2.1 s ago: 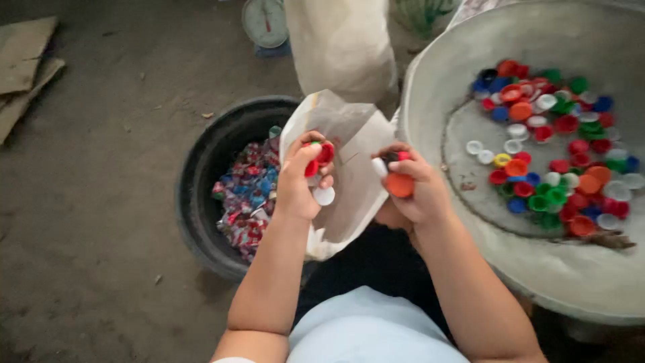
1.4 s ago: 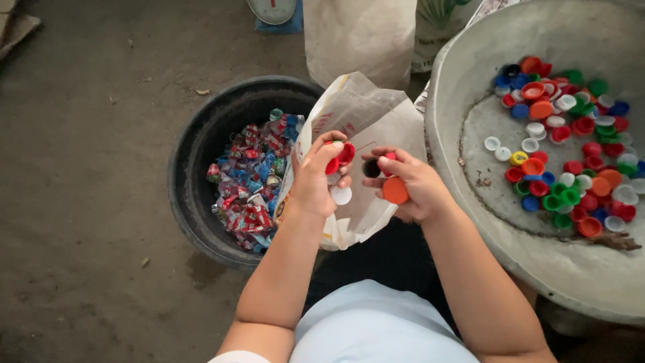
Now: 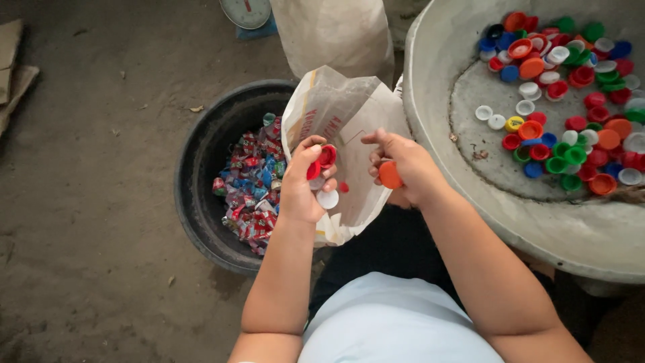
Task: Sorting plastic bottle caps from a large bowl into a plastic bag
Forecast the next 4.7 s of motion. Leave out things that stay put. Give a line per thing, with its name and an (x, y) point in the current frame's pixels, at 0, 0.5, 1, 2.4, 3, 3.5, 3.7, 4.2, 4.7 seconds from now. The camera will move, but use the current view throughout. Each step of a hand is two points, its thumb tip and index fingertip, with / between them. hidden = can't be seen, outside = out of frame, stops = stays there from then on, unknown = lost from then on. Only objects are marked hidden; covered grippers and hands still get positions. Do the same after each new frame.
handful of red, white and green caps: (324, 173) (329, 175) (329, 174) (324, 170) (319, 162) (335, 172) (330, 169) (341, 170) (330, 169)
handful of orange, red, black and white caps: (389, 173) (365, 172) hidden hidden hidden hidden hidden hidden hidden
left hand: (317, 147)/(320, 139) (324, 148)/(327, 140) (326, 149)/(329, 141) (313, 143)/(322, 138) (305, 141)/(317, 134) (335, 149)/(342, 147) (325, 144)/(334, 145) (336, 143)/(354, 150) (325, 152)/(333, 143)
right hand: (379, 129)/(366, 138) (371, 122)/(354, 137) (363, 120)/(359, 132) (347, 174)/(354, 140) (353, 178)/(350, 142) (367, 153)/(365, 146) (360, 159)/(359, 148) (343, 180)/(346, 144) (354, 178)/(351, 146)

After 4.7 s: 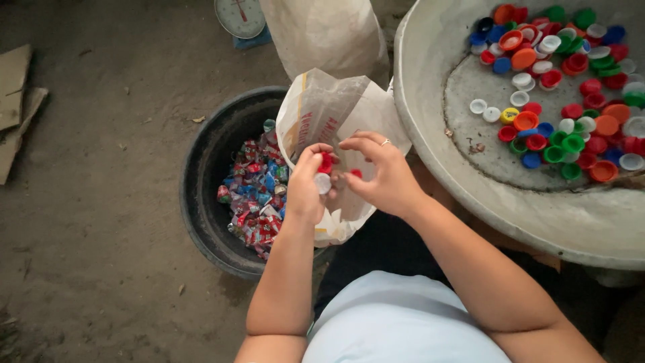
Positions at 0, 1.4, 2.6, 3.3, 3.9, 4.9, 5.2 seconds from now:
handful of red, white and green caps: (324, 171) (337, 185) hidden hidden hidden hidden hidden
handful of orange, red and blue caps: hidden hidden hidden hidden hidden (545, 80) (497, 76)
red bottle cap: hidden hidden hidden hidden hidden (567, 78) (584, 72)
left hand: (318, 155)/(326, 146) (331, 180)/(335, 145) (364, 148)/(349, 114) (500, 91)/(476, 83) (517, 87)/(510, 103) (519, 74)/(520, 83) (493, 53)/(498, 62)
right hand: (346, 179)/(341, 147) (348, 196)/(336, 172) (412, 162)/(416, 127) (576, 105)/(599, 113) (524, 95)/(528, 89) (555, 83)/(573, 64) (571, 72)/(593, 52)

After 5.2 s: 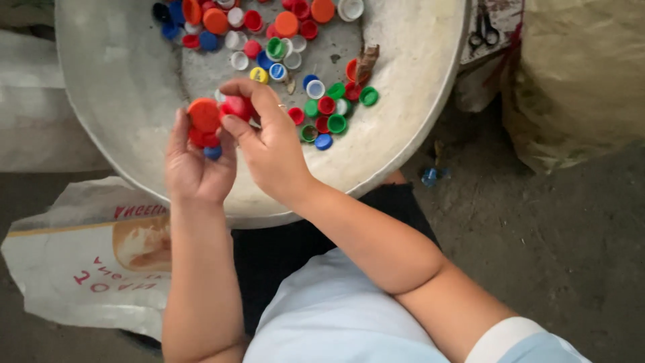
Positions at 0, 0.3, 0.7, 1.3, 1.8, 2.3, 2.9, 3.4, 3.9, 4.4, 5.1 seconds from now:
handful of orange, red and blue caps: (206, 125) (67, 232) outside (88, 339) (102, 338) (95, 337) (96, 334) (111, 334) (152, 321) (133, 340) (86, 347)
red bottle cap: (236, 108) (166, 179) (100, 336) (137, 314) hidden hidden hidden hidden hidden hidden hidden
left hand: (176, 115)/(193, 113) (8, 238)/(42, 217) outside (91, 327)/(84, 318) (102, 323)/(96, 308) (111, 316)/(97, 305) (98, 320)/(88, 310) (82, 338)/(101, 297) (130, 312)/(129, 286) (139, 330)/(112, 290) (103, 339)/(74, 334)
right hand: (225, 118)/(223, 87) (165, 172)/(147, 169) (105, 344)/(75, 346) (140, 335)/(104, 300) (114, 339)/(89, 315) (117, 337)/(71, 326) (110, 349)/(66, 327) (119, 340)/(91, 316) (129, 320)/(119, 317) (126, 361)/(90, 344) (152, 305)/(125, 297)

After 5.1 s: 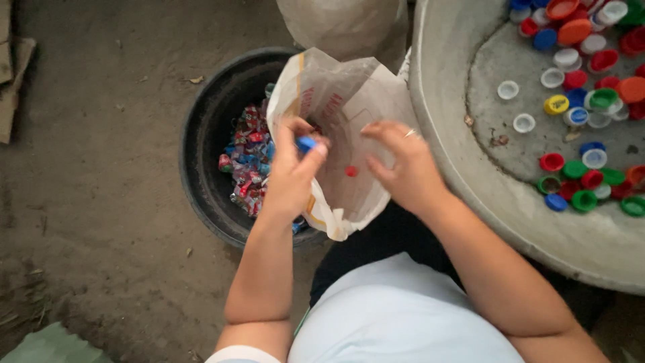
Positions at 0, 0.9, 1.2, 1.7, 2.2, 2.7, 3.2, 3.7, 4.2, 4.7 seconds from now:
handful of green, blue and red caps: hidden (553, 171) (553, 171) (553, 171) (556, 168) (556, 163) (556, 159) (469, 135) (288, 186) (283, 186)
handful of red, white, blue and green caps: hidden (586, 160) (586, 160) (586, 160) (566, 151) (566, 165) (592, 163) (578, 177) (359, 183) (342, 185)
left hand: (320, 150)/(309, 128) (491, 180)/(509, 139) (505, 192)/(511, 161) (513, 160)/(511, 152) (530, 164)/(540, 143) (532, 164)/(530, 162) (530, 165)/(524, 152) (467, 134)/(464, 105) (311, 170)/(308, 147) (314, 170)/(309, 150)
right hand: (369, 160)/(365, 137) outside/(635, 158) (637, 177)/(637, 164) (588, 170)/(614, 138) (522, 188)/(543, 137) (549, 178)/(557, 161) (569, 176)/(573, 159) (542, 190)/(550, 173) (354, 202)/(351, 185) (334, 196)/(335, 177)

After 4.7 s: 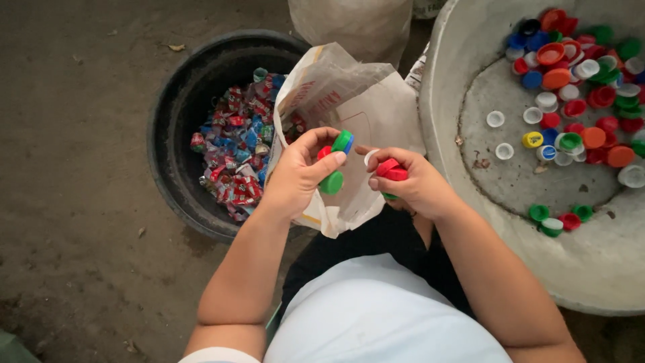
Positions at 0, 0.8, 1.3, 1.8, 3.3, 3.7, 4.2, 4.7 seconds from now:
handful of green, blue and red caps: (334, 161) (334, 161) (334, 160) (333, 160) (346, 162) (347, 163) (356, 166) (359, 164)
left hand: (343, 156)/(338, 135) (340, 156)/(335, 137) (338, 158)/(334, 138) (337, 157)/(333, 138) (346, 159)/(341, 140) (346, 161)/(340, 141) (357, 169)/(351, 144) (362, 167)/(355, 139)
right hand: (362, 184)/(365, 166) (372, 178)/(372, 153) (362, 178)/(364, 124) (388, 145)/(386, 146) (378, 155)/(369, 150) (387, 146)/(378, 138) (374, 161)/(372, 130) (376, 177)/(383, 150)

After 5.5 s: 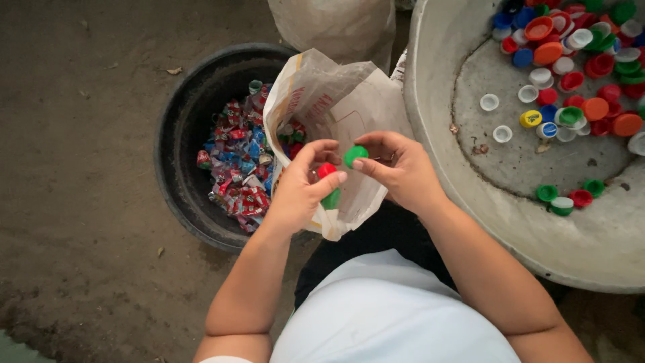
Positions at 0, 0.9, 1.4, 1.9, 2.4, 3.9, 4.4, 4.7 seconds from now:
handful of green, blue and red caps: (328, 183) (319, 160) (338, 160) hidden hidden hidden hidden hidden
handful of orange, white and blue caps: hidden hidden hidden hidden (558, 100) (587, 103) (581, 95) (562, 109)
left hand: (348, 177)/(336, 145) (320, 150)/(313, 143) (348, 174)/(346, 147) (399, 155)/(408, 124) (541, 100)/(510, 70) (590, 71)/(603, 79) (592, 76)/(599, 61) (559, 82)/(568, 85)
right hand: (355, 167)/(359, 142) (345, 176)/(355, 151) (436, 199)/(437, 174) (640, 158)/outside (607, 88)/(634, 84) unknown

